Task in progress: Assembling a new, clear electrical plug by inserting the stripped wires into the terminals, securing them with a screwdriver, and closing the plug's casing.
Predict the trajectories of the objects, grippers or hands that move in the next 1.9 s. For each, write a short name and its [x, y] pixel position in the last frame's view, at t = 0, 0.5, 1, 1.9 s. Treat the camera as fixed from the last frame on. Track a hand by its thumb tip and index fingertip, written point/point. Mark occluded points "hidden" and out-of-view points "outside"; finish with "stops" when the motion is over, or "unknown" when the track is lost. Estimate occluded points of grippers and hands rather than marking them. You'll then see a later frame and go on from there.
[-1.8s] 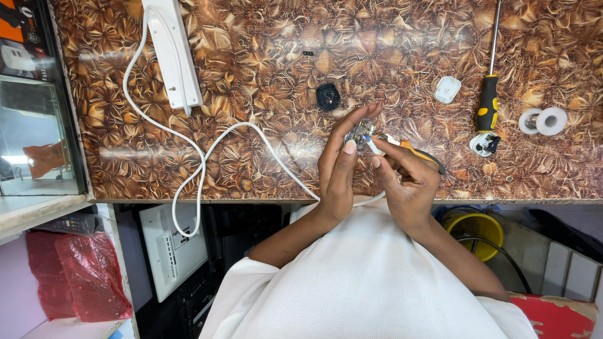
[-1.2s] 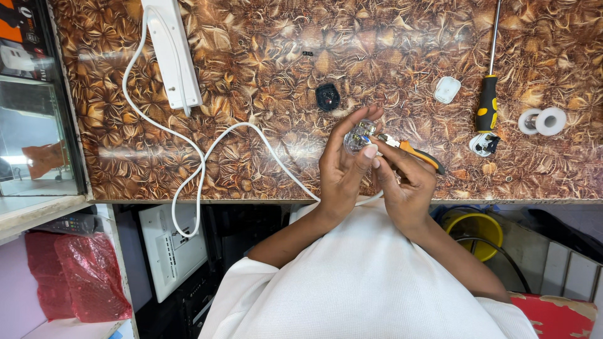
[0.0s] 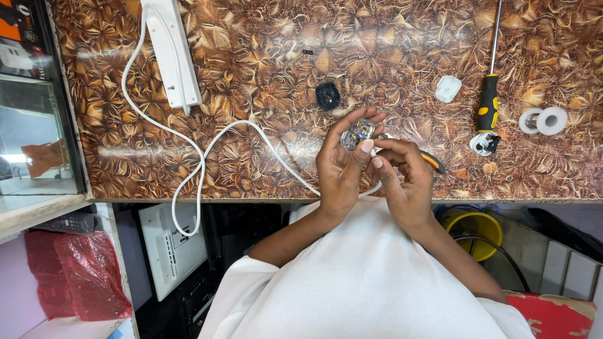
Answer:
white power cord: [241, 121] [242, 122] [238, 122] [224, 125]
right hand: [378, 160]/[376, 141] [375, 166]/[380, 147] [490, 107]/[514, 95] unknown

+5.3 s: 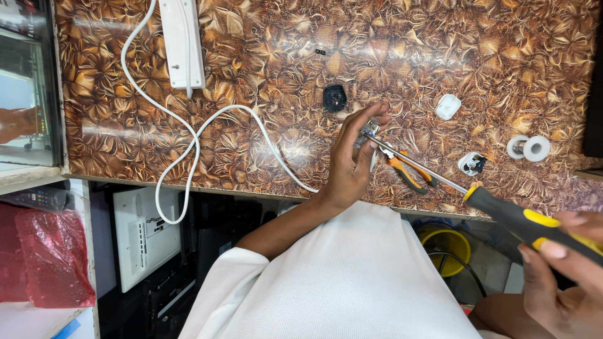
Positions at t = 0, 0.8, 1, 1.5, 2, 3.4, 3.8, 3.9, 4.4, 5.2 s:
clear electrical plug: [367, 133] [363, 127] [366, 129] [362, 127] [361, 128] [356, 124] [356, 123] [352, 120] [351, 122] [369, 117]
black and yellow screwdriver: [476, 195] [460, 194] [465, 194] [461, 189] [454, 187] [450, 184] [455, 183] [448, 178] [448, 181] [539, 115]
left hand: [372, 138]/[376, 107] [367, 132]/[371, 102] [369, 134]/[374, 105] [365, 134]/[370, 103] [361, 138]/[372, 103] [356, 135]/[367, 99] [357, 132]/[366, 98] [354, 128]/[362, 96] [355, 124]/[361, 97] [356, 111]/[368, 86]
right hand: [526, 261]/[537, 248] [510, 243]/[517, 235] [519, 241]/[529, 211] [501, 229]/[522, 205] [495, 224]/[517, 207] [493, 221]/[509, 206] [493, 213]/[516, 194] [488, 218]/[506, 205] [491, 222]/[507, 215] [569, 138]/[573, 132]

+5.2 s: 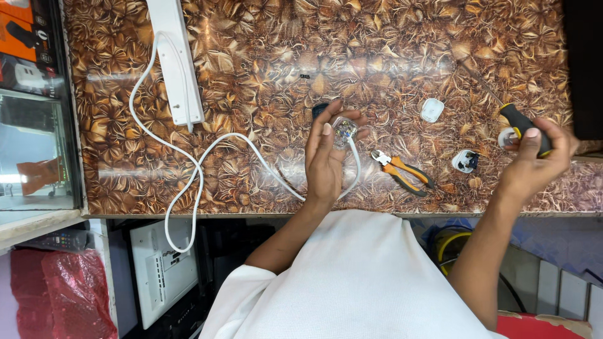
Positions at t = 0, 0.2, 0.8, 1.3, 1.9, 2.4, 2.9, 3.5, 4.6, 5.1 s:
clear electrical plug: [343, 131] [345, 130] [352, 131] [353, 135] [353, 140] [358, 140] [357, 140] [356, 140] [355, 140] [363, 146]
black and yellow screwdriver: [507, 110] [490, 100] [476, 100] [476, 100] [476, 100] [476, 100] [476, 100] [476, 100] [522, 88] [512, 164]
white power cord: [233, 134] [233, 133] [241, 131] [244, 141] [251, 140] [259, 143] [262, 140] [266, 135] [252, 132] [249, 134]
left hand: [329, 127]/[339, 104] [333, 128]/[342, 105] [338, 134]/[347, 107] [339, 141]/[344, 114] [340, 136]/[334, 109] [339, 139]/[350, 117] [347, 149]/[342, 130] [346, 147]/[339, 135] [342, 140]/[355, 120] [351, 145]/[366, 127]
right hand: [539, 128]/[541, 122] [500, 128]/[508, 115] [368, 162]/[377, 139] [352, 158]/[354, 147] [357, 161]/[350, 152] [366, 157]/[361, 148] [371, 159]/[371, 149] [376, 162]/[369, 153] [550, 114]/[559, 109] outside/[596, 170]

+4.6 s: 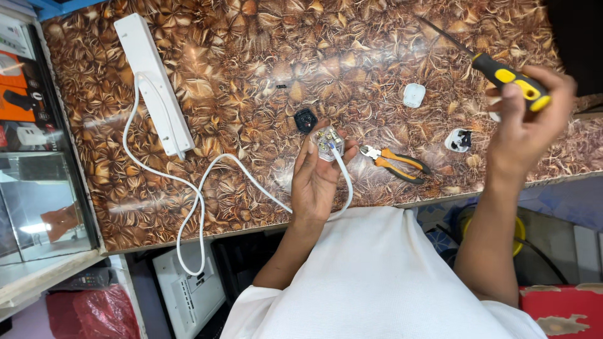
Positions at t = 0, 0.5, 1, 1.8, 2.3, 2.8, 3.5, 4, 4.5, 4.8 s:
clear electrical plug: [328, 143] [337, 147] [341, 149] [342, 152] [342, 153] [346, 157] [347, 155] [346, 154] [348, 154] [343, 150]
black and yellow screwdriver: [481, 61] [483, 141] [480, 142] [486, 145] [477, 145] [478, 131] [474, 141] [474, 140] [506, 112] [515, 54]
white power cord: [226, 155] [224, 158] [225, 157] [223, 159] [222, 158] [225, 159] [225, 159] [227, 160] [231, 158] [242, 160]
left hand: [314, 146]/[326, 124] [323, 150]/[337, 129] [327, 150]/[342, 130] [328, 152]/[346, 133] [329, 155]/[345, 135] [335, 157]/[351, 139] [334, 154]/[351, 136] [334, 153]/[350, 136] [336, 154]/[351, 135] [335, 154]/[336, 133]
right hand: [515, 83]/[527, 74] [595, 139]/[573, 131] [594, 132]/[567, 126] [600, 141]/[572, 133] [588, 150]/[592, 119] [577, 139]/[580, 98] [586, 153]/[590, 102] [576, 140]/[581, 88] outside [506, 78]/[537, 88]

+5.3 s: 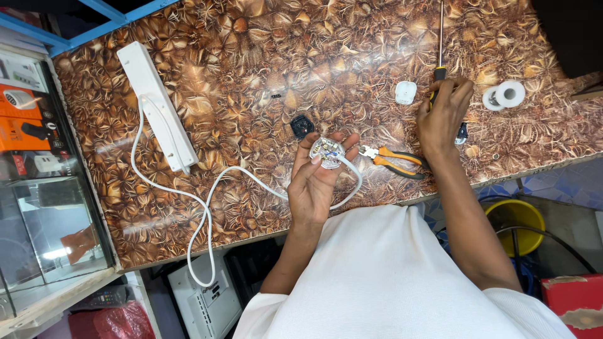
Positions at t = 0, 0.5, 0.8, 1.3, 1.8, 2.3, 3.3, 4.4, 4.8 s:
white power cord: [234, 168] [229, 163] [228, 164] [235, 169] [243, 169] [247, 168] [236, 164] [214, 162] [214, 161]
right hand: [433, 103]/[434, 92] [354, 149]/[357, 139] [342, 162]/[347, 151] [341, 161]/[343, 161] [345, 158]/[355, 167] [347, 154]/[360, 165] [336, 168]/[340, 168] [348, 152]/[351, 156] [354, 135]/[355, 154]

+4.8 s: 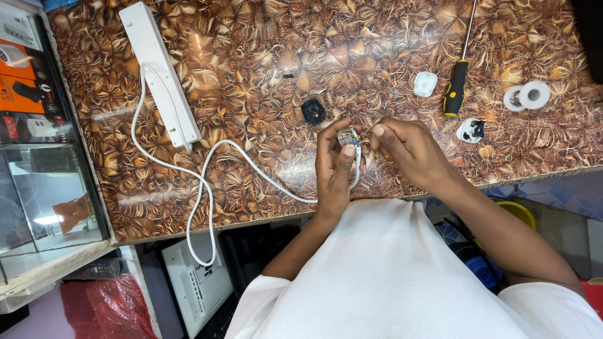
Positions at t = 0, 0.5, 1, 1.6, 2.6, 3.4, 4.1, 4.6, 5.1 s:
clear electrical plug: [349, 140] [349, 142] [346, 140] [346, 138] [336, 132] stops
white power cord: [226, 141] [224, 143] [223, 143] [223, 143] [247, 151] [261, 152] stops
left hand: [349, 148]/[348, 121] [349, 151]/[349, 124] [345, 149]/[346, 122] [345, 148]/[346, 121] [325, 139]/[332, 111] [333, 138]/[338, 112] [333, 138]/[340, 112] [331, 137]/[336, 112] [329, 137]/[334, 114]
right hand: [378, 125]/[375, 146] [367, 144]/[365, 141] [381, 129]/[371, 147] [367, 143]/[363, 144] [359, 160]/[346, 139] [366, 144]/[352, 137] [371, 136]/[355, 133] [358, 141]/[358, 140] [364, 143]/[361, 146]

